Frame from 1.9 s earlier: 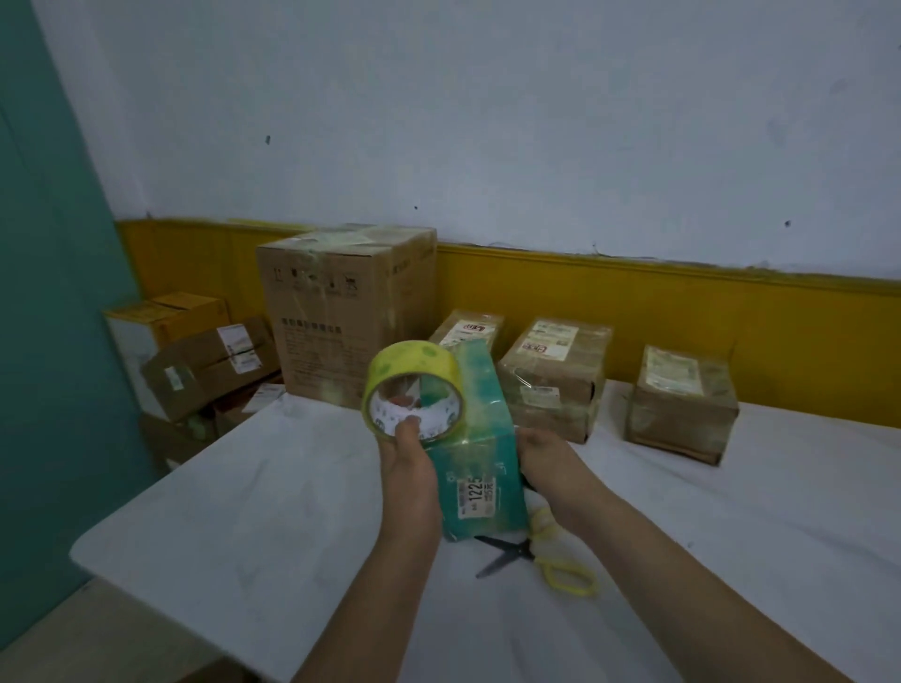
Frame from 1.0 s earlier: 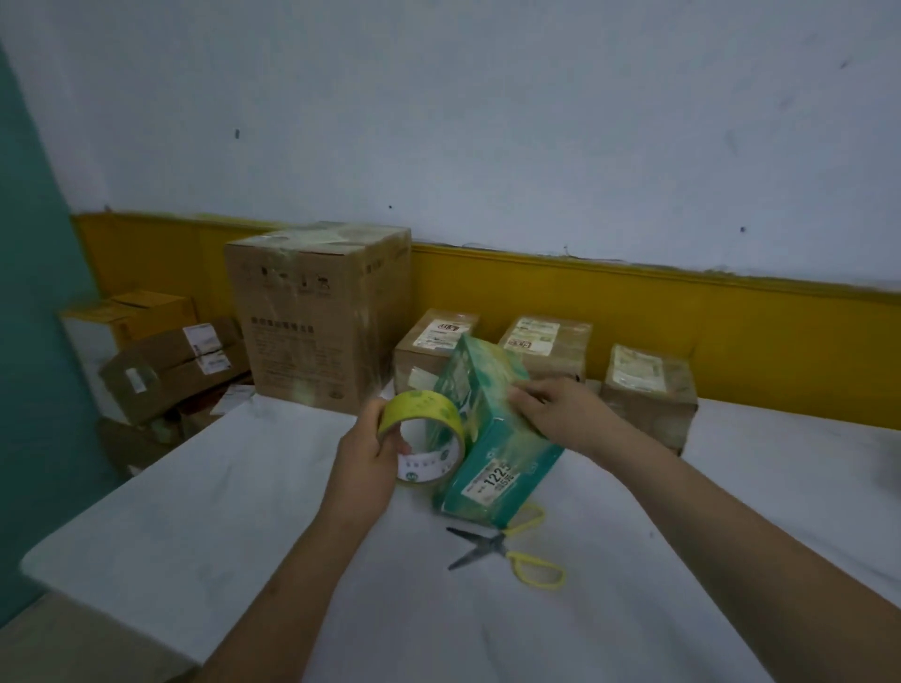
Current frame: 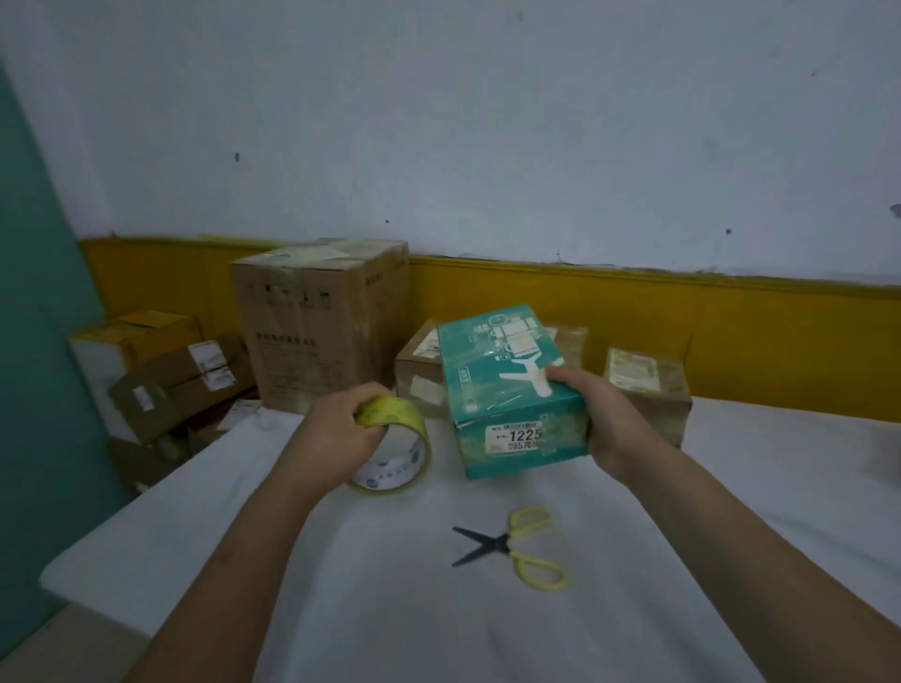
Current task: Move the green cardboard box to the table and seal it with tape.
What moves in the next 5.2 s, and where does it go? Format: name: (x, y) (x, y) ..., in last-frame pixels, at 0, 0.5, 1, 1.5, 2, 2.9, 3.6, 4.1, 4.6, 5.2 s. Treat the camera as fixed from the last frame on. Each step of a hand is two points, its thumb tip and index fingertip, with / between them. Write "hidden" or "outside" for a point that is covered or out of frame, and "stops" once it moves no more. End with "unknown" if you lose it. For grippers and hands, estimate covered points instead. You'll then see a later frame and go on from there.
green cardboard box: (510, 390) (455, 396) (440, 457) (451, 438) (445, 422) stops
yellow-green tape roll: (389, 445) (344, 390) (409, 396) (382, 469) (436, 511) (459, 494) (460, 503) (460, 505) (459, 508) (503, 560)
yellow-handled scissors: (510, 545) (510, 545) (510, 545) (510, 545) (551, 485) (436, 362) (563, 468) (512, 453) (557, 482) (598, 551)
left hand: (377, 418)/(401, 408) (371, 394)/(375, 378) (396, 389)/(412, 386) (375, 470)/(364, 478) (463, 446)/(443, 443) (473, 441)/(481, 453) (485, 453)/(490, 463) (471, 458)/(489, 467) (474, 457)/(485, 460) (503, 506)/(526, 497)
right hand: (542, 368)/(533, 375) (503, 404)/(476, 399) (446, 392)/(430, 405) (470, 391)/(467, 392) (566, 474)/(547, 459) (436, 372)/(454, 369) (546, 471)/(552, 482) (505, 460)/(516, 472) (560, 498)/(574, 519) (500, 480)/(509, 481)

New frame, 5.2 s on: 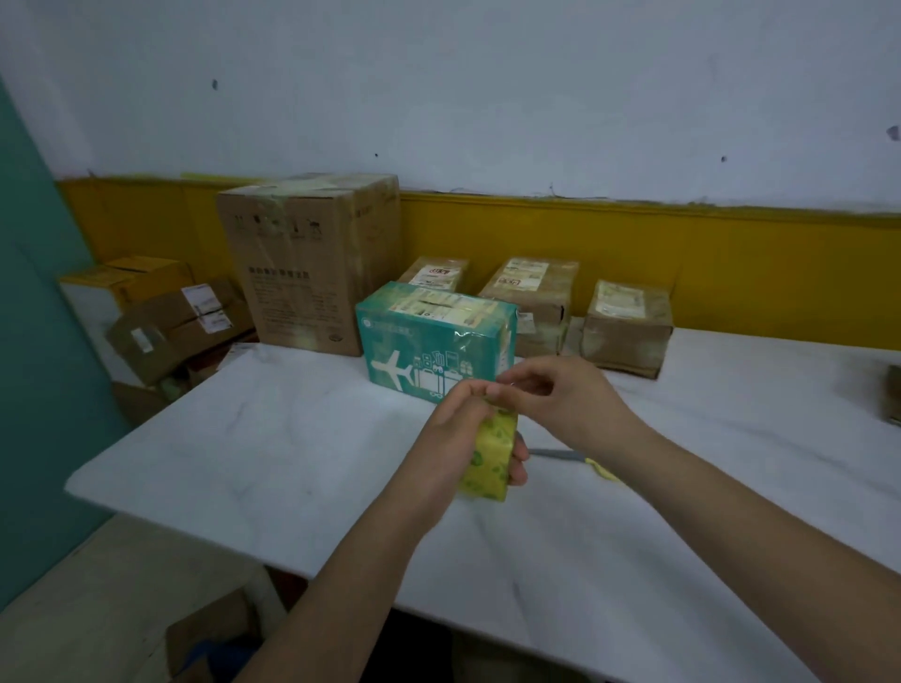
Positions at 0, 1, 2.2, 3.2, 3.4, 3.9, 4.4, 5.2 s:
green cardboard box: (435, 342) (435, 342) (435, 342) (435, 342) (422, 345) (444, 347) (512, 344) (625, 371)
yellow-green tape roll: (489, 453) outside outside hidden hidden hidden hidden hidden
left hand: (489, 407)/(511, 401) (549, 667)/(486, 530) (529, 610)/(465, 536) (438, 300)/(451, 286) (466, 316)/(473, 306) (391, 300)/(389, 289) (539, 372)/(524, 281) (624, 336)/(620, 286)
right hand: (486, 384)/(495, 388) (498, 633)/(494, 636) (521, 587)/(520, 498) (488, 301)/(487, 289) (466, 329)/(467, 313) (466, 344)/(468, 312) (541, 361)/(579, 265) (667, 320)/(630, 312)

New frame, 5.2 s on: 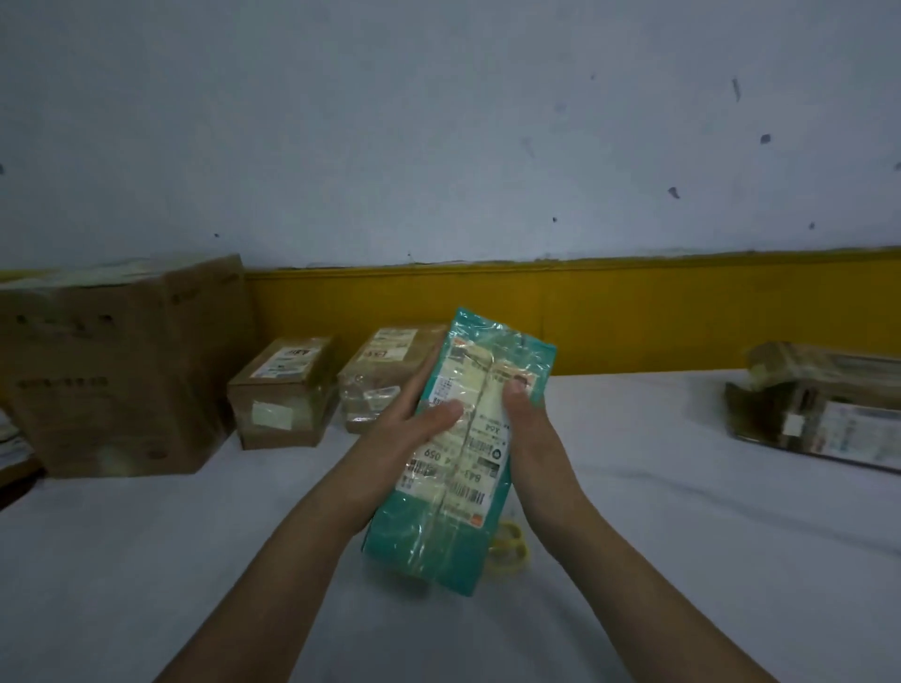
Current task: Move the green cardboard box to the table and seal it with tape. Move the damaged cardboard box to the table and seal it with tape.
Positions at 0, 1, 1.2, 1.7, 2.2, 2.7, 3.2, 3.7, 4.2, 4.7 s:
green cardboard box: (462, 451) (605, 355) (585, 386) stops
damaged brown cardboard box: (824, 404) (824, 404) (824, 404) outside (857, 515) (864, 421) (316, 403) (238, 533) (249, 524) (269, 498)
left hand: (466, 405)/(459, 349) (580, 323)/(586, 319) (618, 304)/(607, 275) (711, 372)/(713, 342) (720, 508)/(755, 430) (789, 364)/(728, 319) (216, 295)/(247, 285) (164, 541)/(196, 492) (173, 672)/(199, 641) (338, 602)/(324, 588)
right hand: (505, 380)/(476, 375) (615, 319)/(597, 341) (633, 334)/(649, 310) (812, 429)/(824, 413) (872, 585)/(851, 498) outside (383, 312)/(371, 314) (328, 502)/(312, 446) (400, 592)/(396, 571) (374, 603)/(363, 563)

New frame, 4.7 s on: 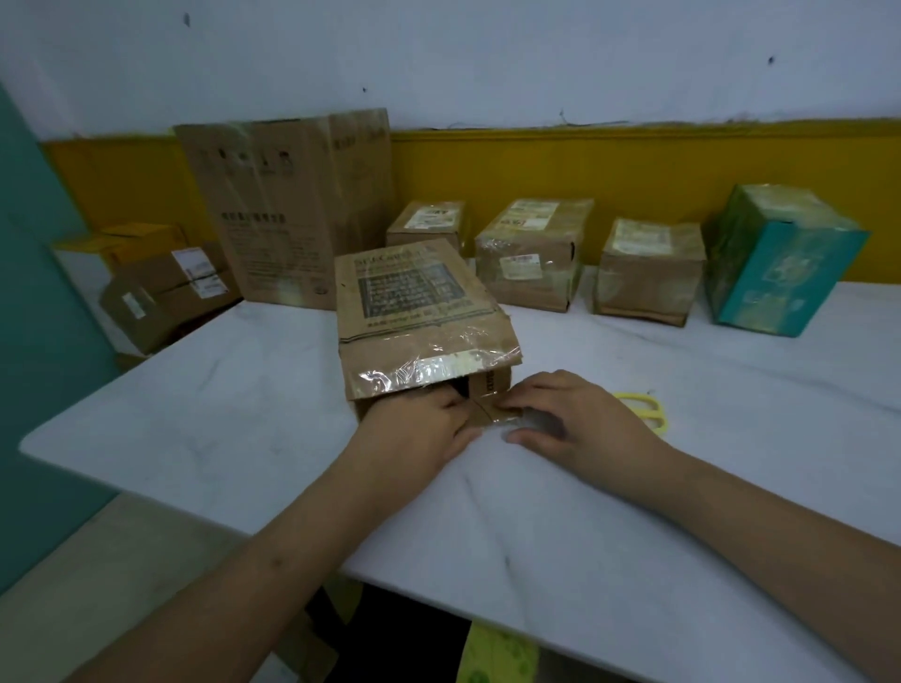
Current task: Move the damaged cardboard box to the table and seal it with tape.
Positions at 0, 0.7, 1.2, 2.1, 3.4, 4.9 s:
yellow-green tape roll: (498, 656) (498, 656) (498, 656) (498, 656) (435, 356) (501, 331)
damaged brown cardboard box: (422, 327) (427, 252) (434, 297) (437, 273) stops
left hand: (477, 423)/(461, 415) (376, 182)/(379, 162) (360, 155)/(368, 134) (470, 609)/(440, 606) (485, 214)/(486, 251) (390, 113)/(453, 99)
right hand: (507, 432)/(498, 400) (501, 124)/(489, 132) (444, 82)/(464, 66) (540, 595)/(504, 529) (465, 215)/(487, 223) (456, 186)/(480, 206)

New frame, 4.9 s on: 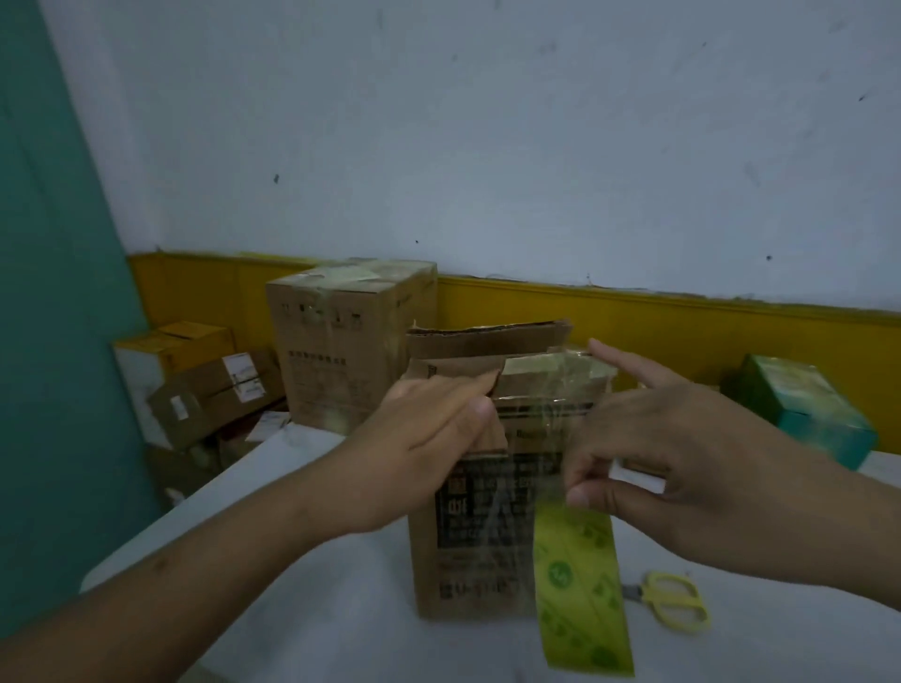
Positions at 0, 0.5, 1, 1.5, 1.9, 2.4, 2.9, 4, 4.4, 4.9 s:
yellow-green tape roll: (581, 589) (590, 599) (539, 575) (535, 482) (541, 476) (549, 486) (530, 462) (522, 632) (513, 647) (496, 572)
damaged brown cardboard box: (500, 479) (491, 473) (492, 475) (478, 481) (481, 478) (482, 479) (488, 477) (509, 471) stops
left hand: (494, 395)/(539, 378) (485, 384)/(524, 389) (519, 404)/(518, 404) (508, 414)/(491, 360) (507, 412)/(485, 367) (509, 423)/(488, 398) (487, 369)/(499, 392) (505, 372)/(544, 360) (481, 473)/(525, 369) (489, 388)/(539, 384)
right hand: (555, 483)/(572, 497) (565, 524)/(584, 533) (508, 487)/(518, 476) (472, 374)/(493, 385) (466, 375)/(488, 380) (481, 385)/(494, 392) (478, 377)/(487, 393) (498, 576)/(484, 673) (489, 598)/outside (468, 559)/(466, 571)

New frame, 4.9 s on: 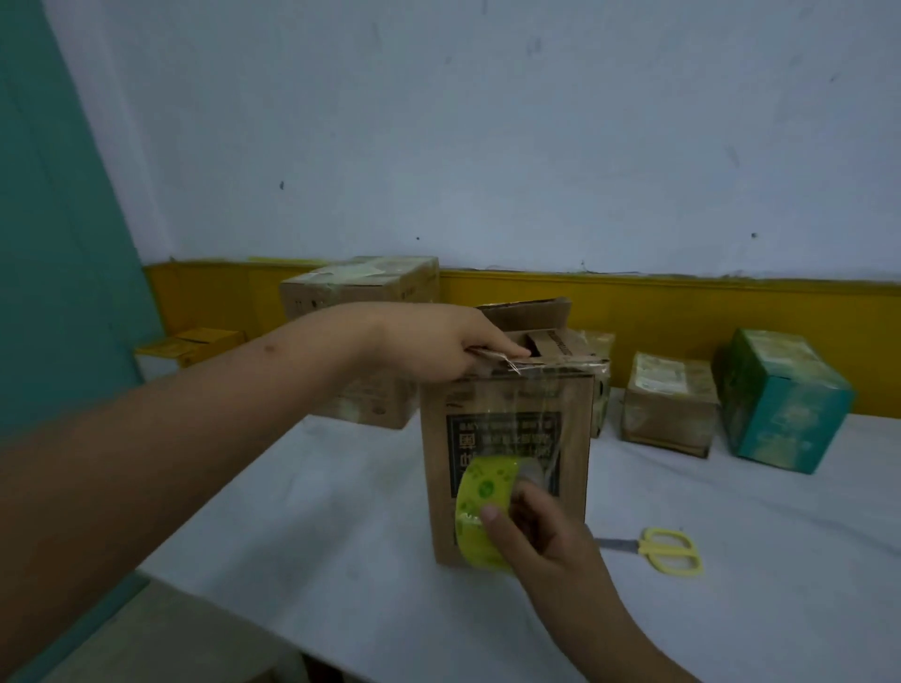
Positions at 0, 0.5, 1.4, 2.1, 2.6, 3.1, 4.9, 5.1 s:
yellow-green tape roll: (500, 513) (525, 482) (510, 463) (525, 437) (495, 419) (495, 419) (489, 434) (490, 432)
yellow-handled scissors: (648, 548) (648, 548) (648, 548) (648, 548) (638, 547) (635, 555) (575, 372) (539, 369)
damaged brown cardboard box: (510, 437) (506, 429) (503, 419) (498, 422) (495, 417) (496, 411) (491, 404) (491, 404)
left hand: (488, 358)/(533, 354) (475, 369)/(521, 364) (531, 323)/(505, 352) (540, 349)/(500, 325) (522, 345)/(520, 286) (498, 345)/(511, 319) (505, 384)/(490, 378) (505, 383)/(491, 381)
right hand: (474, 496)/(474, 514) (513, 432)/(529, 455) (506, 410)/(506, 466) (535, 409)/(503, 449) (652, 532)/(650, 539) (656, 555)/(656, 560) (586, 396)/(594, 401) (530, 372)/(559, 412)

